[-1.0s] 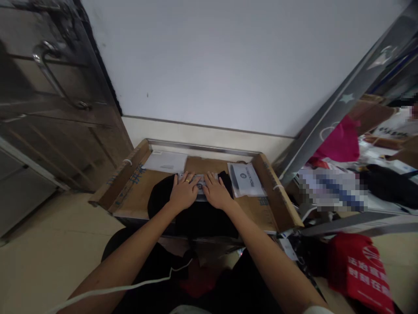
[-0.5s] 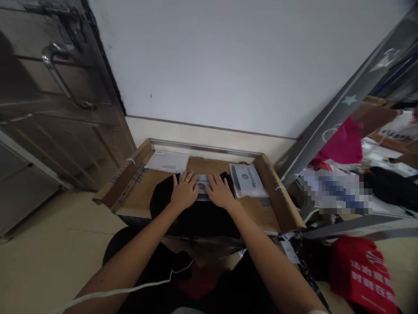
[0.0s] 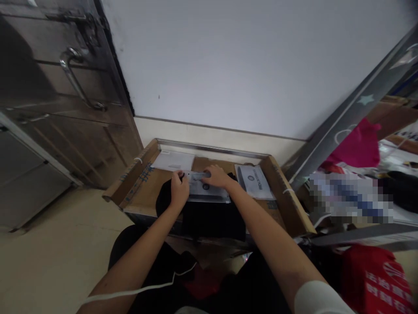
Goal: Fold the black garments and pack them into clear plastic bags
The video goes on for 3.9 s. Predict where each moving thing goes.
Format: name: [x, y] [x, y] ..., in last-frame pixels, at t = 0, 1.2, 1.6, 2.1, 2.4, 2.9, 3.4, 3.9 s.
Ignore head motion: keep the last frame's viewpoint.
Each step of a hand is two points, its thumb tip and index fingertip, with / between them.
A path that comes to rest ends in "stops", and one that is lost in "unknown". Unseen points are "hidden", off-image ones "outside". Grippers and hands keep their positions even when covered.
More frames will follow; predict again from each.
packed clear plastic bag with logo: [207, 187] [250, 180] [255, 179] [259, 180] stops
black garment: [206, 215] [206, 215] [206, 215] [207, 203] stops
left hand: [184, 177]/[183, 172] [185, 176]/[186, 175] [185, 176]/[186, 175] [187, 177]/[188, 175] [169, 184]/[166, 179] [164, 187]/[163, 187] [166, 185]/[163, 182] [171, 182]/[168, 176]
right hand: [202, 179]/[204, 172] [234, 178]/[239, 168] [240, 180]/[243, 168] [232, 177]/[230, 170] [232, 177]/[226, 172] [235, 173]/[229, 172] stops

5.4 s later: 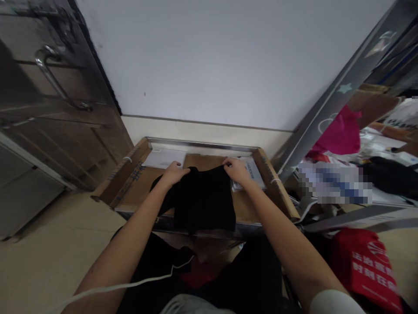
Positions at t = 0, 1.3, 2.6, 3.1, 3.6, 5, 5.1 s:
black garment: [203, 197] [206, 195] [200, 189] [197, 186] [203, 185] [213, 185] [214, 184]
left hand: [189, 171]/[182, 165] [177, 202]/[178, 202] [185, 184]/[189, 179] [182, 176]/[184, 167] [187, 179]/[192, 172] [207, 177]/[208, 177] [208, 175]/[208, 174]
right hand: [226, 166]/[221, 166] [238, 196]/[234, 197] [210, 192]/[204, 192] [213, 190]/[207, 189] [216, 190]/[211, 184] [228, 179]/[223, 174] [231, 174]/[218, 174]

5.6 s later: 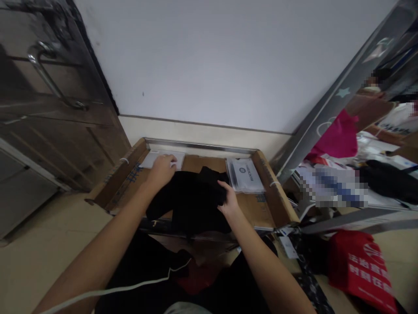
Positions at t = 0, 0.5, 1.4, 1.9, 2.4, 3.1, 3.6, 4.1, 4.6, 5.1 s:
black garment: [212, 186] [214, 187] [214, 188] [214, 188] [214, 188] [214, 188] [214, 192] [221, 193] [219, 193] [216, 196]
clear plastic zip bag: [163, 160] [163, 160] [165, 160] [164, 161] [165, 160] [173, 155] [209, 172] [210, 176] [208, 178] [207, 184]
left hand: [175, 166]/[178, 164] [156, 168]/[160, 166] [160, 172]/[159, 173] [157, 169]/[160, 173] [158, 169]/[159, 172] [165, 162]/[162, 163] [193, 177]/[194, 177] [202, 188]/[202, 190] [203, 190]/[203, 192] [203, 194]/[203, 196]
right hand: [217, 182]/[213, 181] [222, 182]/[216, 179] [220, 184]/[215, 181] [220, 184]/[216, 182] [220, 184]/[216, 181] [220, 185]/[216, 182] [215, 195]/[217, 187] [222, 189]/[227, 182] [215, 196]/[223, 182] [218, 194]/[218, 189]

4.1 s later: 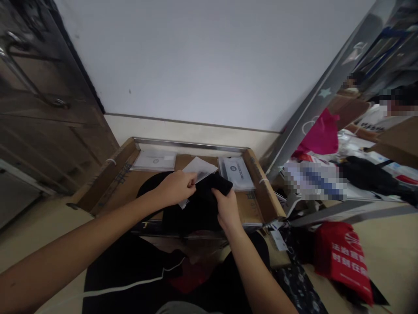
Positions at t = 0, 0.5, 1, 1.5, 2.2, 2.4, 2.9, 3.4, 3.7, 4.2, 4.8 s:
black garment: [211, 191] [209, 191] [207, 195] [207, 194] [205, 194] [208, 190] [207, 189] [204, 191] [201, 185] [197, 194] [200, 195]
clear plastic zip bag: [196, 174] [195, 177] [195, 182] [195, 181] [194, 184] [200, 181] [200, 182] [195, 196] [196, 190] [196, 196] [199, 196]
left hand: [192, 186]/[192, 189] [193, 189]/[193, 191] [193, 193]/[193, 194] [197, 192]/[197, 194] [204, 194]/[203, 196] [201, 200]/[201, 201] [203, 198]/[203, 200] [200, 183]/[199, 186] [191, 173]/[190, 176] [201, 182]/[198, 182] [202, 189]/[196, 188]
right hand: [213, 187]/[218, 180] [205, 195]/[213, 180] [208, 192]/[208, 187] [207, 196]/[209, 186] [202, 194]/[204, 187] [207, 189]/[210, 185] [204, 184]/[204, 181] [203, 187]/[200, 184] [228, 188]/[233, 166] [216, 181]/[214, 180] [217, 180]/[217, 180]

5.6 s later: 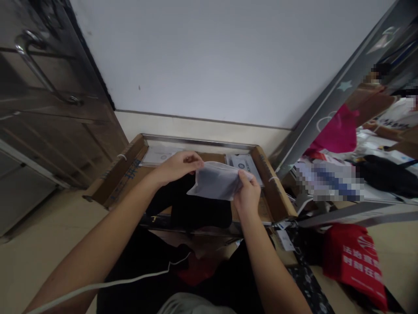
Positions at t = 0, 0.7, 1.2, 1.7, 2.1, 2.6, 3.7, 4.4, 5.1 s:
black garment: [216, 182] [204, 186] [205, 187] [192, 169] [201, 160] [204, 187] [199, 182] [196, 185] [197, 188]
clear plastic zip bag: [215, 182] [204, 185] [205, 186] [192, 168] [201, 160] [204, 187] [199, 182] [196, 185] [197, 187]
left hand: [205, 164]/[203, 166] [196, 168]/[196, 168] [198, 169]/[198, 169] [170, 151]/[168, 152] [177, 161]/[176, 162] [190, 177]/[197, 175] [196, 184]/[201, 174] [185, 184]/[189, 173] [169, 180]/[176, 171]
right hand: [240, 171]/[242, 172] [208, 170]/[202, 166] [204, 168]/[199, 169] [224, 169]/[222, 173] [232, 171]/[227, 171] [221, 183]/[210, 176] [201, 187]/[203, 176] [203, 187]/[207, 175] [194, 179]/[195, 174]

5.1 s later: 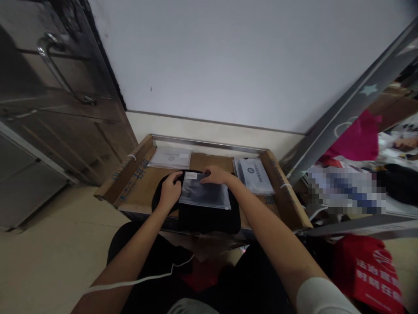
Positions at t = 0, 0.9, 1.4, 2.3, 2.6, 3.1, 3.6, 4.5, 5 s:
black garment: [205, 192] [253, 173] [251, 174] [255, 173] stops
clear plastic zip bag: [205, 191] [253, 173] [253, 175] [256, 174] stops
black garment: [204, 215] [204, 215] [204, 215] [200, 205] [200, 204] [198, 204] [202, 202] [208, 204] [212, 196]
left hand: [177, 182]/[184, 173] [177, 184]/[183, 177] [177, 184]/[183, 178] [179, 184]/[186, 181] [173, 179]/[174, 174] [169, 177]/[168, 177] [172, 170]/[171, 163] [187, 170]/[183, 168] [191, 163]/[191, 161]
right hand: [201, 182]/[203, 177] [265, 163]/[261, 157] [238, 178]/[237, 163] [214, 184]/[209, 179] [215, 186]/[210, 180] [209, 182]/[206, 175] [219, 173]/[215, 168] [221, 171]/[219, 167] [229, 162]/[223, 160]

